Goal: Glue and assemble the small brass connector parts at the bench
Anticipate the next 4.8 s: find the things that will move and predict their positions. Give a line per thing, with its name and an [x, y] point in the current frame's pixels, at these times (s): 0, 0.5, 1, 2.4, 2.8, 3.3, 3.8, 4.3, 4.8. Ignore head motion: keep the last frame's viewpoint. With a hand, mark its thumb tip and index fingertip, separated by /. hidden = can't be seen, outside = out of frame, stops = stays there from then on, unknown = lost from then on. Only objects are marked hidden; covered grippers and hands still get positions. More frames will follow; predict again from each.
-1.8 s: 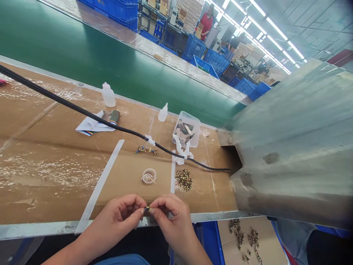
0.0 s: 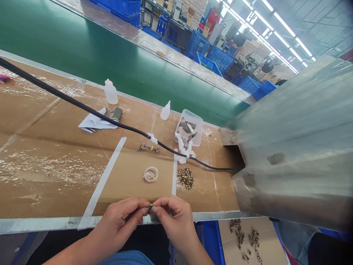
left hand: [145, 209]/[151, 212] [145, 208]/[150, 213] [145, 209]/[150, 214] [146, 208]/[151, 210] [147, 208]/[152, 212] [148, 210]/[153, 209] [147, 209]/[150, 204] [149, 208]/[150, 207] [147, 209]/[148, 208]
right hand: [154, 207]/[151, 210] [153, 207]/[149, 210] [153, 207]/[150, 210] [156, 206]/[152, 209] [155, 209]/[152, 209] [156, 210]/[153, 211] [157, 214]/[151, 211] [158, 211]/[152, 210] [157, 210]/[153, 211]

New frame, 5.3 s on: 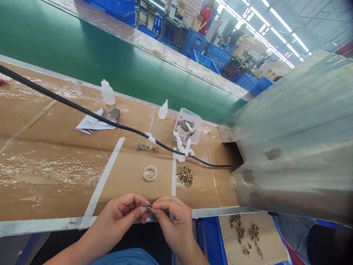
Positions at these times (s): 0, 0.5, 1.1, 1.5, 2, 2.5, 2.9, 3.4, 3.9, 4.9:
right hand: [154, 210]/[149, 213] [155, 206]/[153, 207] stops

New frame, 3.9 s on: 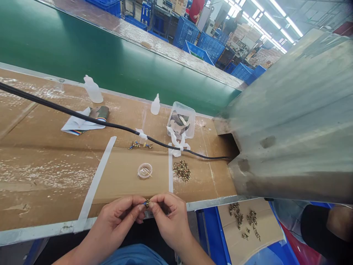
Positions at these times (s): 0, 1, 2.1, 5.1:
left hand: [143, 207]/[148, 209] [143, 207]/[148, 207] [145, 205]/[149, 206] [132, 198]/[134, 195]

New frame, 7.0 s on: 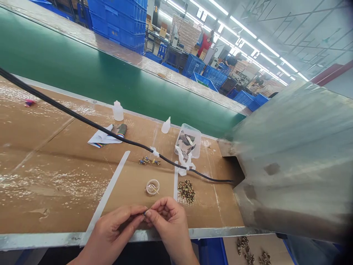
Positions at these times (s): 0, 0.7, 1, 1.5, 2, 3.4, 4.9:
thin wooden glue stick: [154, 188] [154, 188] [155, 188] [160, 187] [153, 197] [158, 187] [143, 207]
small blue connector piece: [146, 213] [141, 200] [142, 198] [141, 198] [141, 198] [140, 202] [137, 197]
left hand: [142, 218]/[149, 213] [138, 204]/[143, 201] [140, 202]/[144, 199] [139, 201]/[143, 199] [141, 201]/[144, 199] [140, 205]/[142, 202] [139, 202]/[140, 199]
right hand: [146, 212]/[152, 212] [161, 199]/[158, 192] [160, 193]/[156, 190] [168, 190]/[164, 191] [166, 196]/[161, 200] [164, 190]/[160, 190] [154, 217]/[148, 219]

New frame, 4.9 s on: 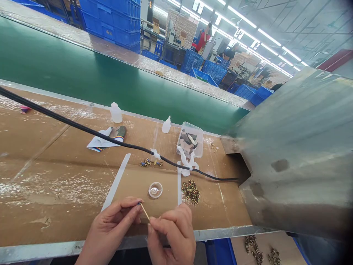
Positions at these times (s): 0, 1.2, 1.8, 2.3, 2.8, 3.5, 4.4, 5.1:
thin wooden glue stick: [146, 213] [155, 212] [157, 213] [161, 190] [157, 204] [155, 206] [158, 191] [158, 191]
small blue connector piece: [140, 202] [145, 221] [145, 221] [144, 211] [143, 207] [144, 208] hidden hidden
left hand: [142, 207]/[142, 204] [144, 220]/[149, 228] [144, 219]/[149, 225] [143, 212]/[146, 212] stops
right hand: [157, 223]/[151, 227] [170, 202]/[166, 208] [172, 205]/[168, 212] [168, 191]/[165, 193] [174, 203]/[170, 206] [168, 207]/[163, 210] [183, 199]/[181, 195] [192, 200]/[187, 198]

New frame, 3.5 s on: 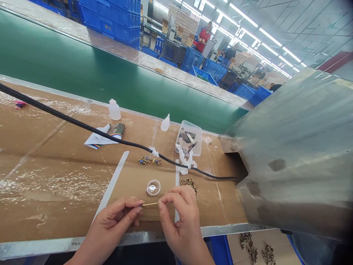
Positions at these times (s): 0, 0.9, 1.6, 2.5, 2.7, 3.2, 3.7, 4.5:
thin wooden glue stick: [152, 204] [156, 189] stops
small blue connector piece: [141, 205] hidden hidden [150, 214] [151, 214] [151, 216] stops
small brass connector piece: hidden hidden hidden hidden [182, 195] [159, 213] [156, 217] [159, 214]
right hand: [166, 204]/[161, 207] [181, 196]/[179, 193] [190, 198]/[185, 196] [186, 197]/[181, 195] [187, 198]/[181, 199] [161, 213]/[157, 212] [160, 216]/[155, 216] [161, 212]/[160, 214]

